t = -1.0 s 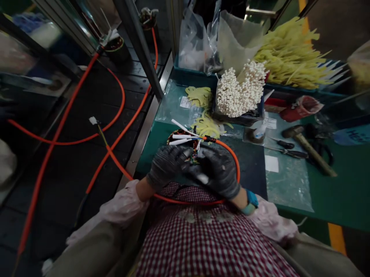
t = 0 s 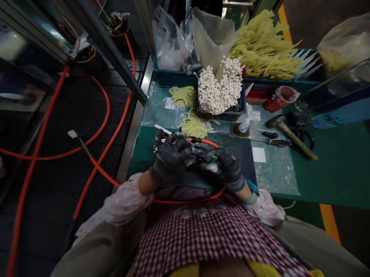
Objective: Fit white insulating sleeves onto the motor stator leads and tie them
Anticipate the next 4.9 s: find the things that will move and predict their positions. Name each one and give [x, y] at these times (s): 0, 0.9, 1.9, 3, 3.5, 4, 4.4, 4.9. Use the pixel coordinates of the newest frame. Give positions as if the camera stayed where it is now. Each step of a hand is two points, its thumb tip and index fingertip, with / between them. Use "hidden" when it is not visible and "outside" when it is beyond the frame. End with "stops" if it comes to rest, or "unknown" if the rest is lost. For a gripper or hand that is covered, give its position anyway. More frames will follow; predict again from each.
motor stator with white-sleeved leads: [172, 146] [172, 147] [177, 148] [169, 153] [169, 163] [168, 165] [171, 165] [181, 162]
orange stator cable: [179, 202] [172, 196] [181, 199] [182, 205] [174, 205] [173, 204] [176, 205] [184, 206]
left hand: [193, 157]/[193, 152] [180, 120]/[180, 116] [176, 132]/[183, 128] [174, 148]/[172, 135] [160, 172]/[148, 155] [161, 180]/[148, 158] [167, 182]/[149, 160] [182, 177]/[169, 153]
right hand: [203, 164]/[203, 156] [198, 155]/[190, 152] [198, 134]/[192, 134] [168, 165]/[163, 156] [173, 180]/[168, 185] [170, 179]/[162, 180] [176, 181]/[166, 185] [184, 179]/[181, 160]

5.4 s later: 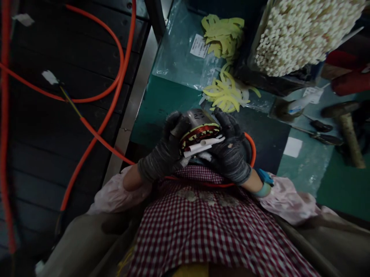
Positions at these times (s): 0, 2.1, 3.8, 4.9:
motor stator with white-sleeved leads: [200, 135] [189, 113] stops
orange stator cable: [194, 182] [187, 183] [190, 176] [190, 177]
white tying string: hidden hidden [208, 117] [201, 125]
left hand: [192, 162]/[189, 122] [185, 130]/[199, 127] [196, 134]/[197, 127] [196, 132]/[198, 127]
right hand: [193, 154]/[201, 132] [204, 114]/[196, 114] [205, 136]/[199, 129] [200, 136]/[195, 134]

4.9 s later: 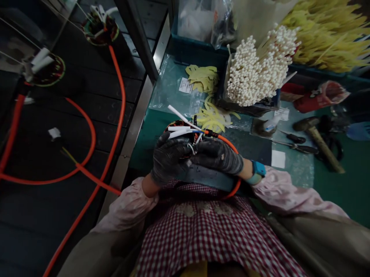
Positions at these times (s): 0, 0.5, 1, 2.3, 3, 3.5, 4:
motor stator with white-sleeved leads: [183, 138] [180, 139] [184, 151] [184, 144] [184, 144] [185, 145] [180, 145]
orange stator cable: [188, 199] [182, 205] [176, 208] [184, 202] stops
white tying string: [193, 148] hidden hidden [224, 149] [201, 177] [197, 173] [190, 165]
left hand: [190, 154]/[191, 149] [190, 156]/[191, 151] [170, 161]/[180, 162] [190, 162]/[183, 157] [185, 165]/[183, 157] [185, 166]/[183, 157] [184, 164]/[182, 154]
right hand: [193, 158]/[189, 155] [187, 118]/[177, 117] [181, 138]/[165, 121] [249, 119]/[254, 124] [223, 202]/[205, 194] [207, 192]/[195, 184] [180, 149]/[183, 150]

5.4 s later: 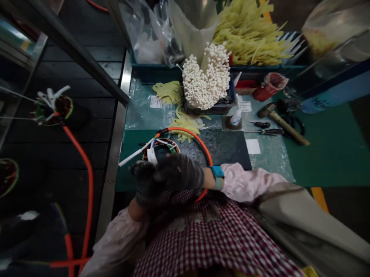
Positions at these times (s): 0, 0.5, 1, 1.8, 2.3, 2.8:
motor stator with white-sleeved leads: [161, 155] [162, 157] [165, 156] [176, 180] [188, 167] [196, 158]
orange stator cable: [199, 198] [189, 208] [189, 211] [194, 211] [207, 204] [213, 202]
small white glue bottle: [236, 116] [237, 114] [201, 163] [194, 185] [209, 170] [216, 157]
white tying string: hidden hidden hidden [188, 206] [197, 191] [204, 182]
left hand: [163, 172]/[161, 166] [144, 169]/[147, 148] [162, 150]/[160, 139] [174, 183]/[174, 166] [196, 158]/[194, 144] [207, 141]/[201, 144]

